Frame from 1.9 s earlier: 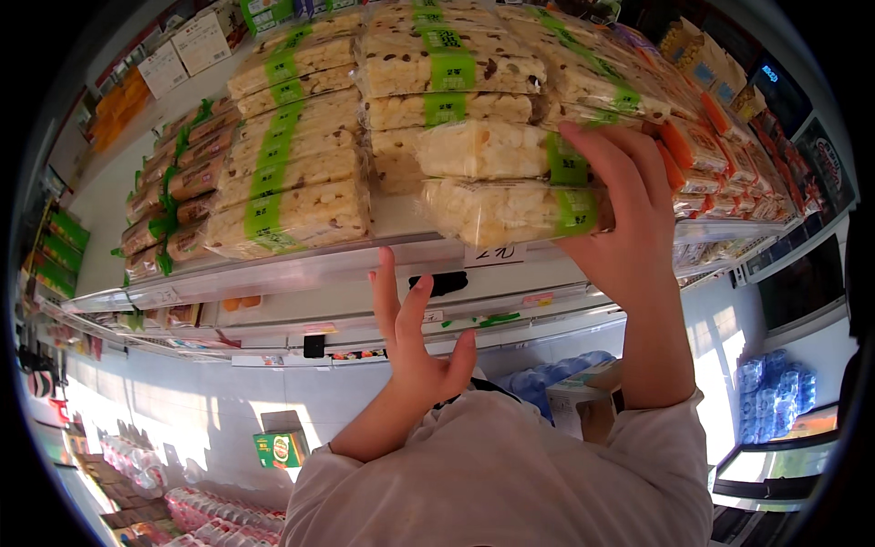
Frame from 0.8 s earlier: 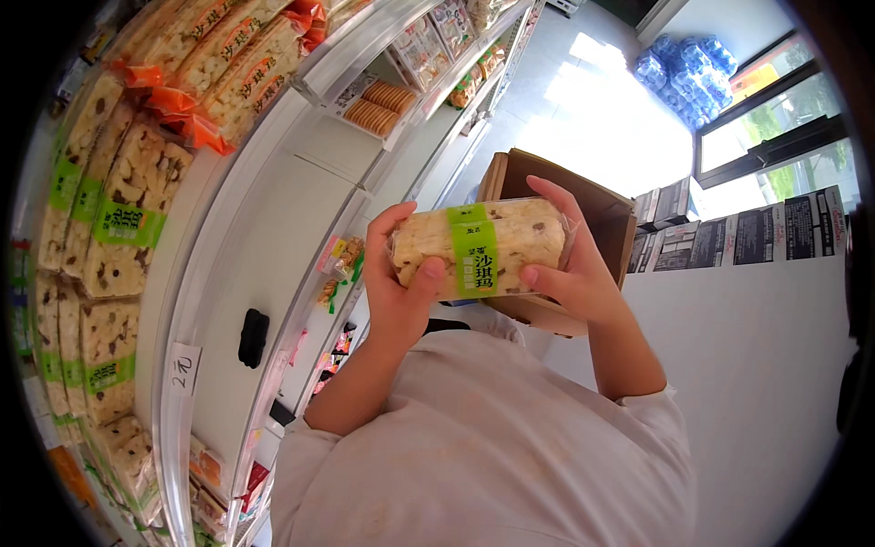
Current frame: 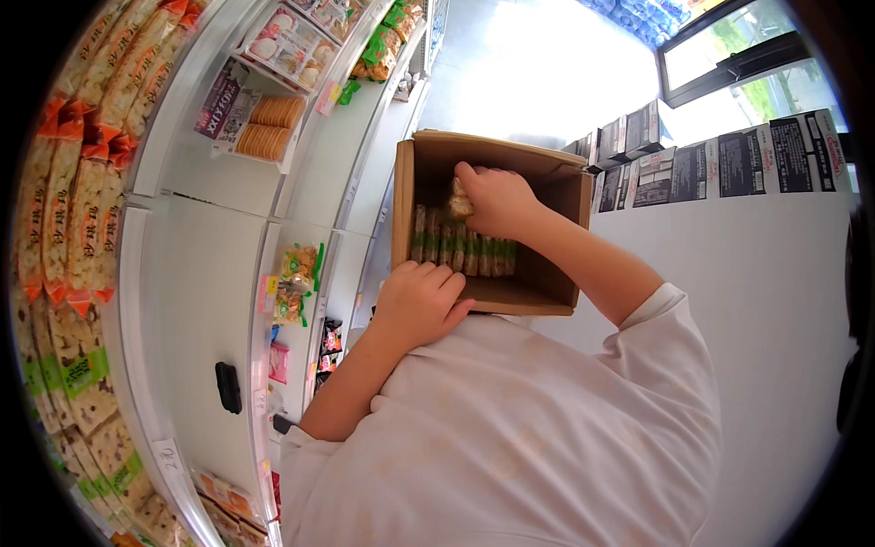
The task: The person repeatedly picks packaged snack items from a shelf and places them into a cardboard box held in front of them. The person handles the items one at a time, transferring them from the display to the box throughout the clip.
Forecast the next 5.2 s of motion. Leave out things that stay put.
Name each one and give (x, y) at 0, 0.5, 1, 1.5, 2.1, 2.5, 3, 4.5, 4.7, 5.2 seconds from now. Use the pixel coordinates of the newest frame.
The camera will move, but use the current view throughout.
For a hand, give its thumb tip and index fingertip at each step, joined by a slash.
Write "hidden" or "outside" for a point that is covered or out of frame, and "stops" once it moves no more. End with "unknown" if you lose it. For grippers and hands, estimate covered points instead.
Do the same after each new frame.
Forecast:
pair of green-label sachima packs: (462, 200) (442, 198) (443, 194) (438, 189) (433, 192) (443, 181) (438, 184) hidden hidden hidden
left hand: (464, 303)/(455, 287) (465, 310)/(449, 299) (466, 308)/(450, 298) (467, 304)/(450, 293) (465, 304)/(449, 292) (467, 303)/(450, 291) (464, 307)/(451, 294) (412, 315)/(405, 306) (328, 359)/(314, 354) outside
right hand: (477, 217)/(469, 182) (454, 223)/(453, 204) (433, 224)/(439, 207) (442, 212)/(442, 181) (446, 217)/(439, 178) (458, 236)/(437, 192) (455, 241)/(431, 196) (421, 227)/(401, 202) (341, 307)/(299, 296) (203, 489)/(183, 505)

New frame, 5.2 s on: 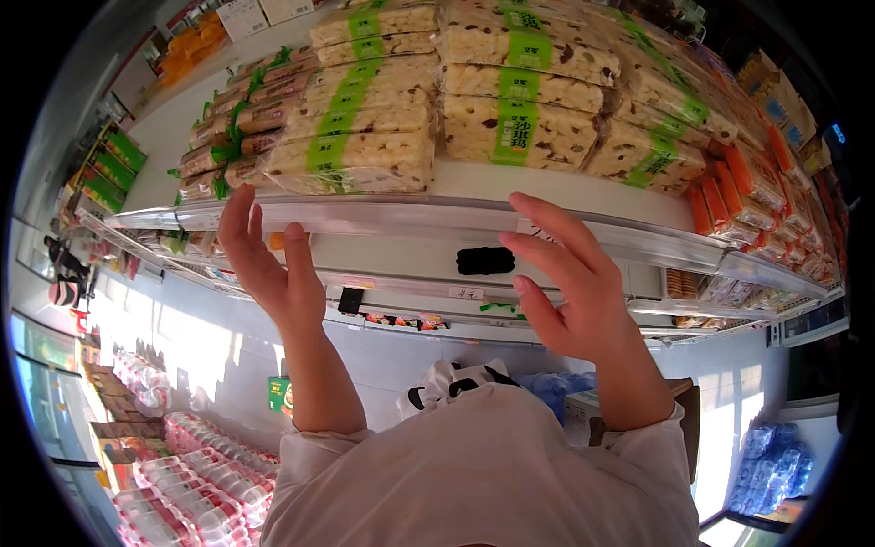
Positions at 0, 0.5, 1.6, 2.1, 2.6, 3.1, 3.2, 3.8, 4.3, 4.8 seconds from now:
pair of green-label sachima packs: (350, 161) (352, 159) (559, 307) (630, 386) (672, 463) (639, 429) (636, 425) (626, 423) stops
left hand: (294, 219)/(247, 188) (325, 193)/(271, 138) (520, 341)/(491, 236) (624, 349)/(629, 332) (631, 435)/(657, 426) (593, 450)/(599, 444) (592, 449)/(598, 444) (594, 450)/(598, 446) (590, 443)/(593, 443) (589, 451)/(595, 445)
right hand: (524, 276)/(510, 239) (428, 205)/(409, 140) (602, 355)/(629, 284) (634, 420)/(676, 384) (661, 477)/(702, 472) (633, 443)/(648, 431) (629, 440)/(644, 429) (620, 434)/(633, 423) (612, 432)/(619, 428) (592, 442)/(618, 432)

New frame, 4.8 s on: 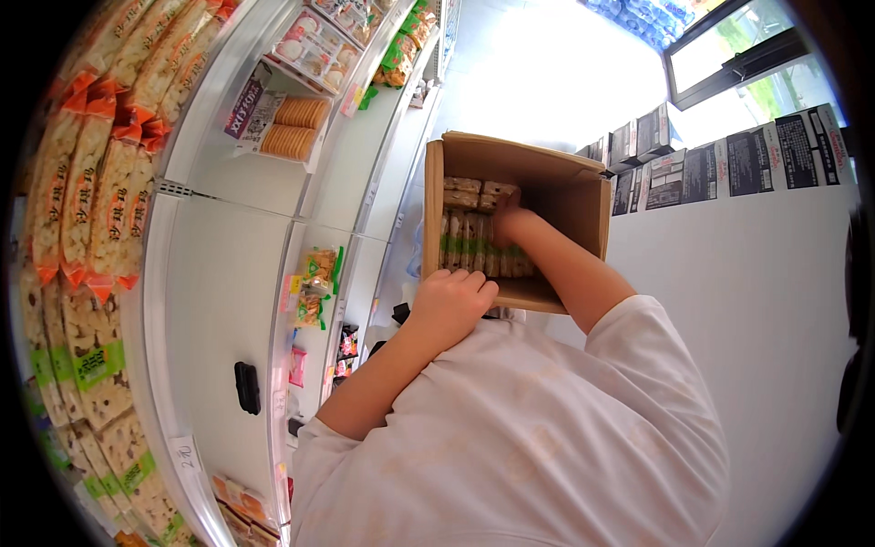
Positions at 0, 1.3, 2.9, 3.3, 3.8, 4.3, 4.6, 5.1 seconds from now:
pair of green-label sachima packs: (160, 517) (160, 517) (152, 516) (140, 540) (190, 520) (397, 259) (547, 191) (527, 201)
left hand: (483, 303)/(477, 299) (202, 515)/(191, 516) (168, 518)/(130, 508) (161, 545)/(129, 544) (232, 542)/(153, 525) (373, 309)/(331, 252) (484, 301)/(487, 268) (485, 295)/(476, 289)
right hand: (497, 244)/(500, 202) (226, 394)/(192, 401) (171, 455)/(130, 458) (172, 454)/(133, 456) (218, 544)/(120, 501) (444, 305)/(417, 219) (566, 212)/(575, 171) (534, 213)/(537, 198)

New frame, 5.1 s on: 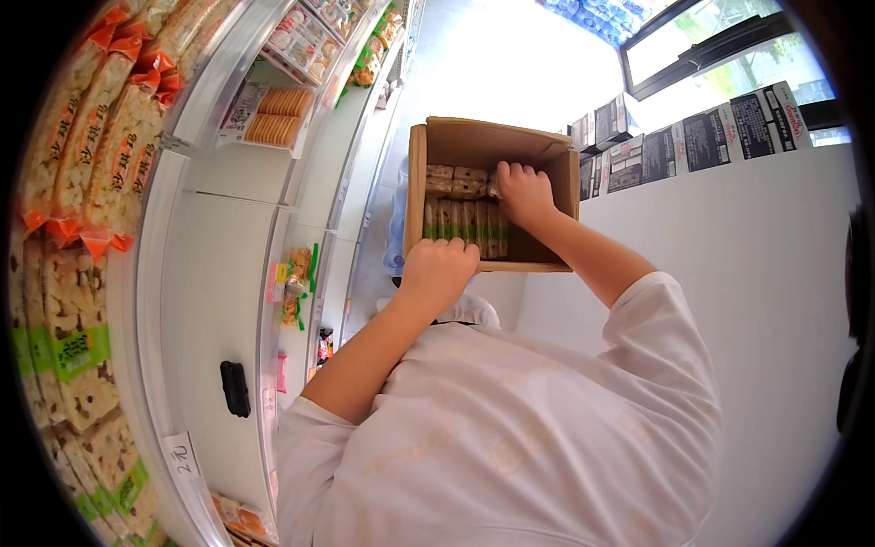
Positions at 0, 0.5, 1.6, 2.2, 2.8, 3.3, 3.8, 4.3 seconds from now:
open cardboard box: (494, 196) (494, 196) (494, 196) (490, 201) (483, 208) (476, 214) (510, 223) (510, 223)
left hand: (469, 271)/(459, 266) (476, 274)/(466, 269) (467, 276)/(459, 268) (454, 282)/(452, 274) (450, 287)/(447, 290) (458, 282)/(455, 278) (212, 494)/(192, 498) (147, 504)/(116, 517)
right hand: (505, 195)/(508, 180) (505, 203)/(505, 178) (491, 230)/(499, 187) (490, 180)/(480, 166) (519, 150)/(522, 147) (517, 155)/(511, 143) (328, 244)/(301, 246) (134, 466)/(118, 491)

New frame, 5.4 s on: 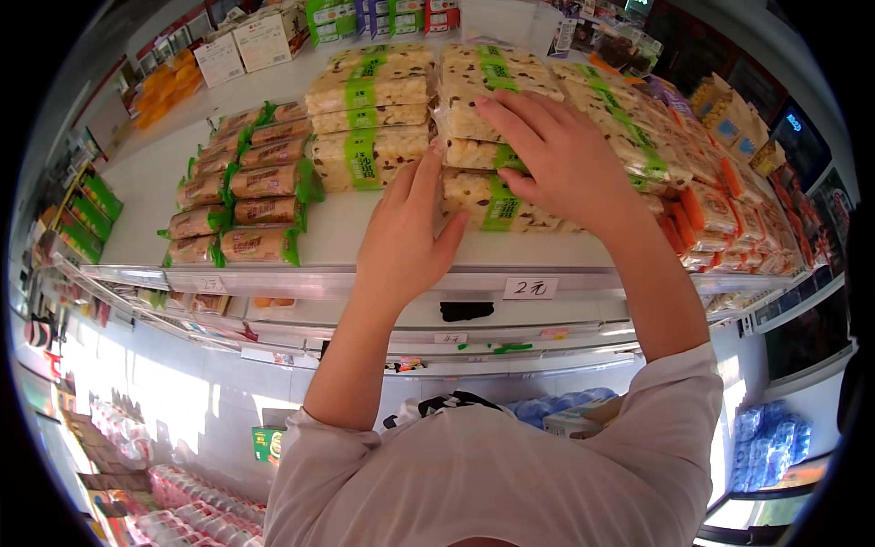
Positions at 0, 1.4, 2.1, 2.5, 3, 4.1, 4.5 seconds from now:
pair of green-label sachima packs: (499, 130) (674, 319) (663, 453) (648, 435) (625, 452) (584, 426) (573, 419)
left hand: (458, 216)/(434, 145) (641, 348)/(628, 261) (644, 459)/(668, 424) (625, 451)/(647, 419) (594, 461)/(613, 453) (572, 453)/(584, 449) (572, 453)/(584, 449)
right hand: (514, 168)/(484, 104) (652, 379)/(662, 353) (664, 465)/(666, 443) (639, 452)/(651, 454) (638, 447)/(642, 455) (577, 418)/(567, 434) (550, 421)/(553, 439)

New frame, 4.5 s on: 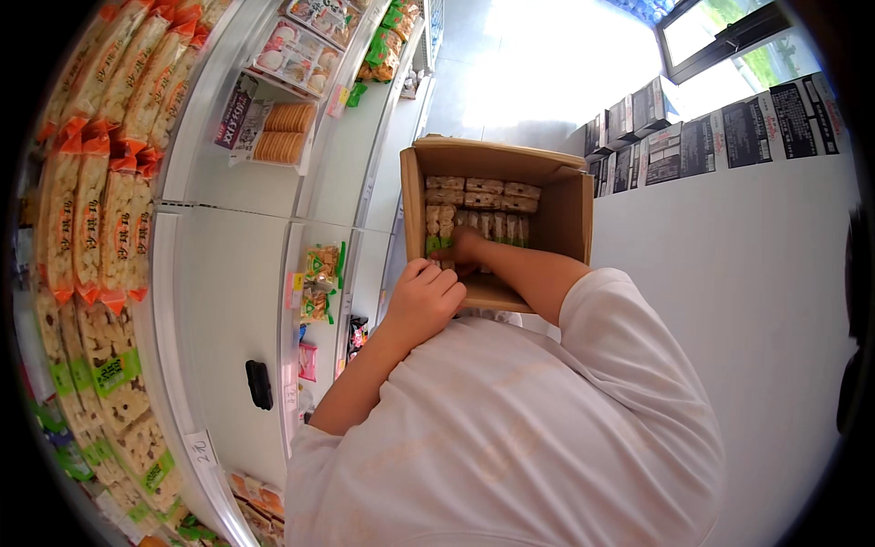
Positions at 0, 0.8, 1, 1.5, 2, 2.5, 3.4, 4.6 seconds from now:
pair of green-label sachima packs: (439, 232) (443, 233) (459, 230) hidden hidden hidden hidden (438, 227)
pair of green-label sachima packs: (150, 462) (150, 462) (150, 462) (150, 462) (150, 462) (151, 460) (273, 451) (505, 226)
left hand: (456, 302)/(452, 296) (457, 297)/(454, 293) (464, 302)/(458, 296) (399, 325)/(389, 316) (167, 478)/(143, 485) (183, 466)/(144, 472) (304, 471)/(296, 498) (508, 270)/(500, 220)
right hand: (430, 260)/(459, 256) (429, 204)/(448, 219) (436, 225)/(448, 233) (458, 240)/(459, 223) (312, 293)/(287, 279) (281, 423)/(265, 428) (318, 472)/(263, 392) (510, 208)/(532, 183)

